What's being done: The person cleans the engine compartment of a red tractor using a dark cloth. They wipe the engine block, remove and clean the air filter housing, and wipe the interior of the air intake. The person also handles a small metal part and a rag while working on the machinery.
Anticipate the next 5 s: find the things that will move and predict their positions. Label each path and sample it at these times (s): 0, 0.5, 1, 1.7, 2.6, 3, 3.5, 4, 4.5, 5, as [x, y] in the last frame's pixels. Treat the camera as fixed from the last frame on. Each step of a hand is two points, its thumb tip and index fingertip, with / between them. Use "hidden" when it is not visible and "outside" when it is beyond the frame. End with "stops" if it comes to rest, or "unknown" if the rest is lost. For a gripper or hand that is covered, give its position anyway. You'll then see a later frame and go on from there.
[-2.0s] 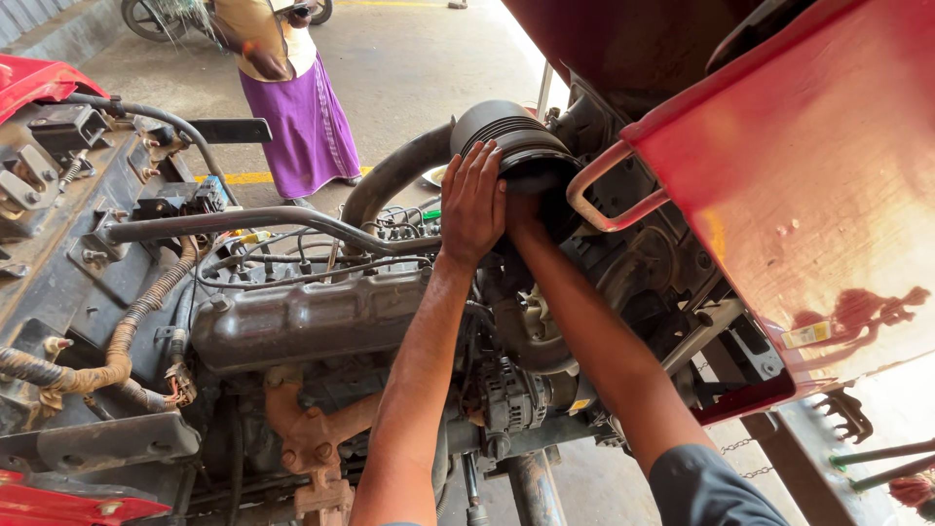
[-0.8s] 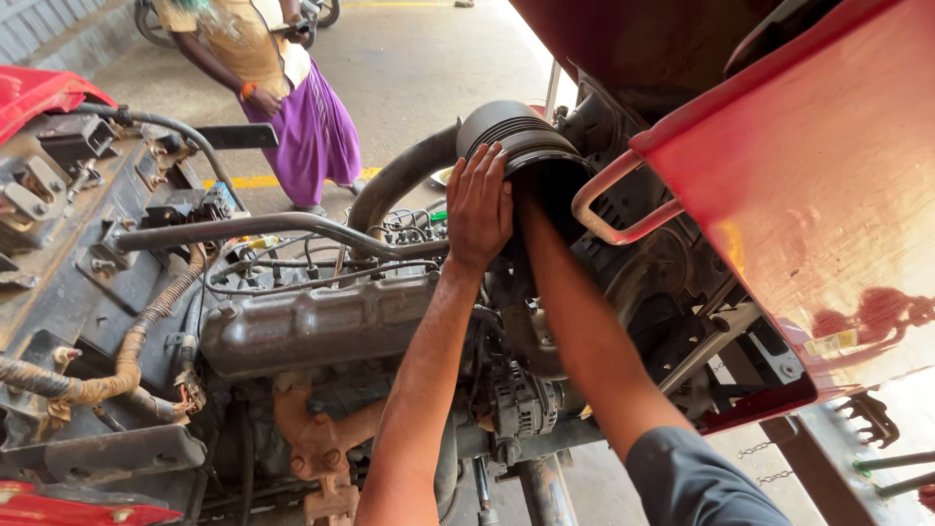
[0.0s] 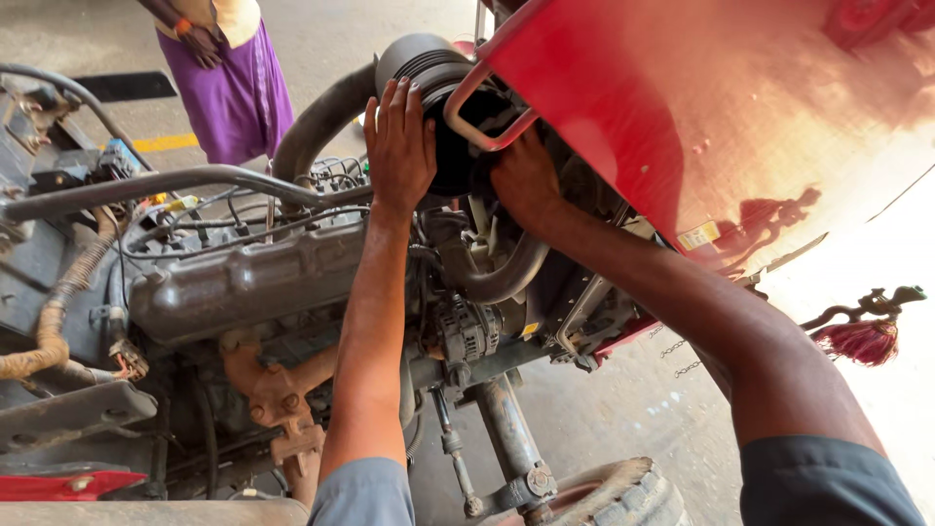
dark grey cloth: [485, 153] [485, 152] [464, 154] hidden [453, 169] [454, 209] [437, 185] [461, 170] [581, 352] [640, 450]
left hand: [429, 121]/[415, 89] [433, 125]/[408, 84] [433, 124]/[409, 83] [427, 126]/[406, 83] [434, 128]/[410, 85] [444, 126]/[416, 85] [341, 176]/[322, 164] [347, 198]/[323, 178] [428, 228]/[434, 224] [602, 440]/[599, 420]
right hand: [507, 177]/[508, 170] [509, 177]/[497, 140] [482, 148]/[490, 126] [460, 140]/[461, 128] [444, 148]/[432, 137] [442, 206]/[423, 178] [446, 193]/[433, 182] [460, 103]/[460, 96] [546, 333]/[538, 312] [629, 429]/[622, 384]

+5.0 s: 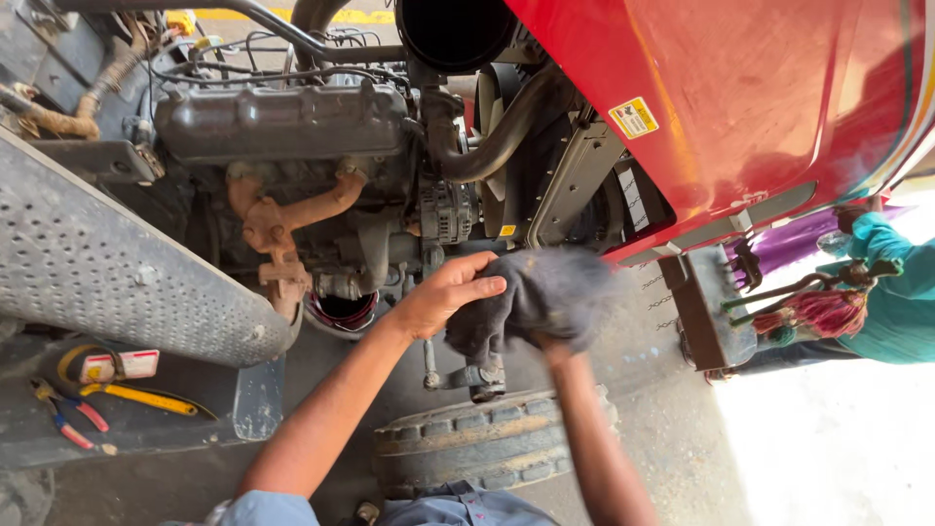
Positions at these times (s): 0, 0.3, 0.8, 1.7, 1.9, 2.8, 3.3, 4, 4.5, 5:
dark grey cloth: [529, 300] [494, 297] [444, 61] [456, 73] [457, 71] [459, 48] [457, 44] [450, 35] [447, 43] [471, 28]
left hand: [497, 282]/[506, 275] [451, 220]/[446, 214] outside outside outside outside outside outside outside outside
right hand: [523, 280]/[529, 244] [502, 260]/[502, 229] [441, 49]/[449, 16] outside [430, 3]/outside outside outside outside [443, 9]/outside [474, 49]/[475, 36]

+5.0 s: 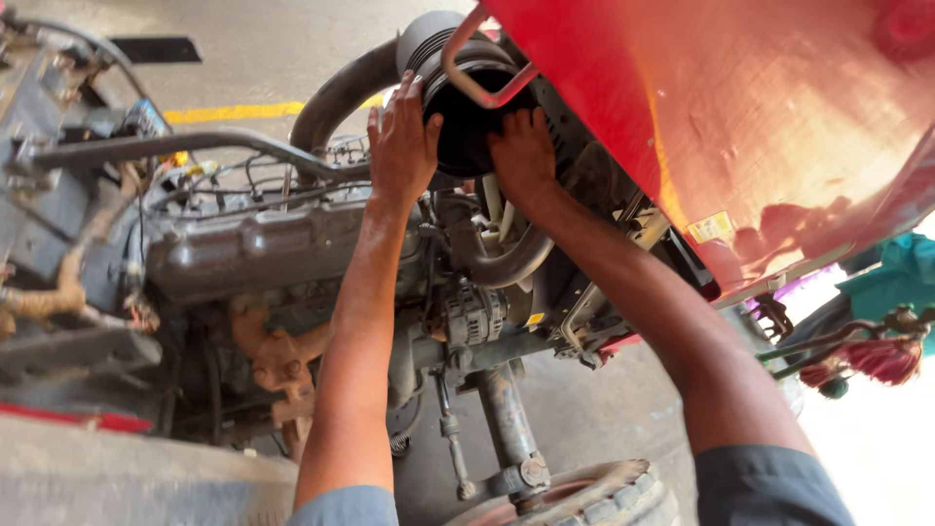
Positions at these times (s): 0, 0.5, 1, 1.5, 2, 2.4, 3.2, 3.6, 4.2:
dark grey cloth: [489, 134] [475, 132] [562, 389] [607, 471] [638, 501] outside outside outside outside
left hand: [438, 117]/[414, 82] [372, 96]/[390, 82] [526, 387]/[539, 383] [537, 467]/[541, 462] [551, 498]/[552, 491] outside outside outside outside
right hand: [494, 155]/[493, 142] [500, 125]/[486, 114] [570, 376]/[550, 350] [639, 433]/[614, 445] [720, 456]/[675, 448] outside outside outside outside

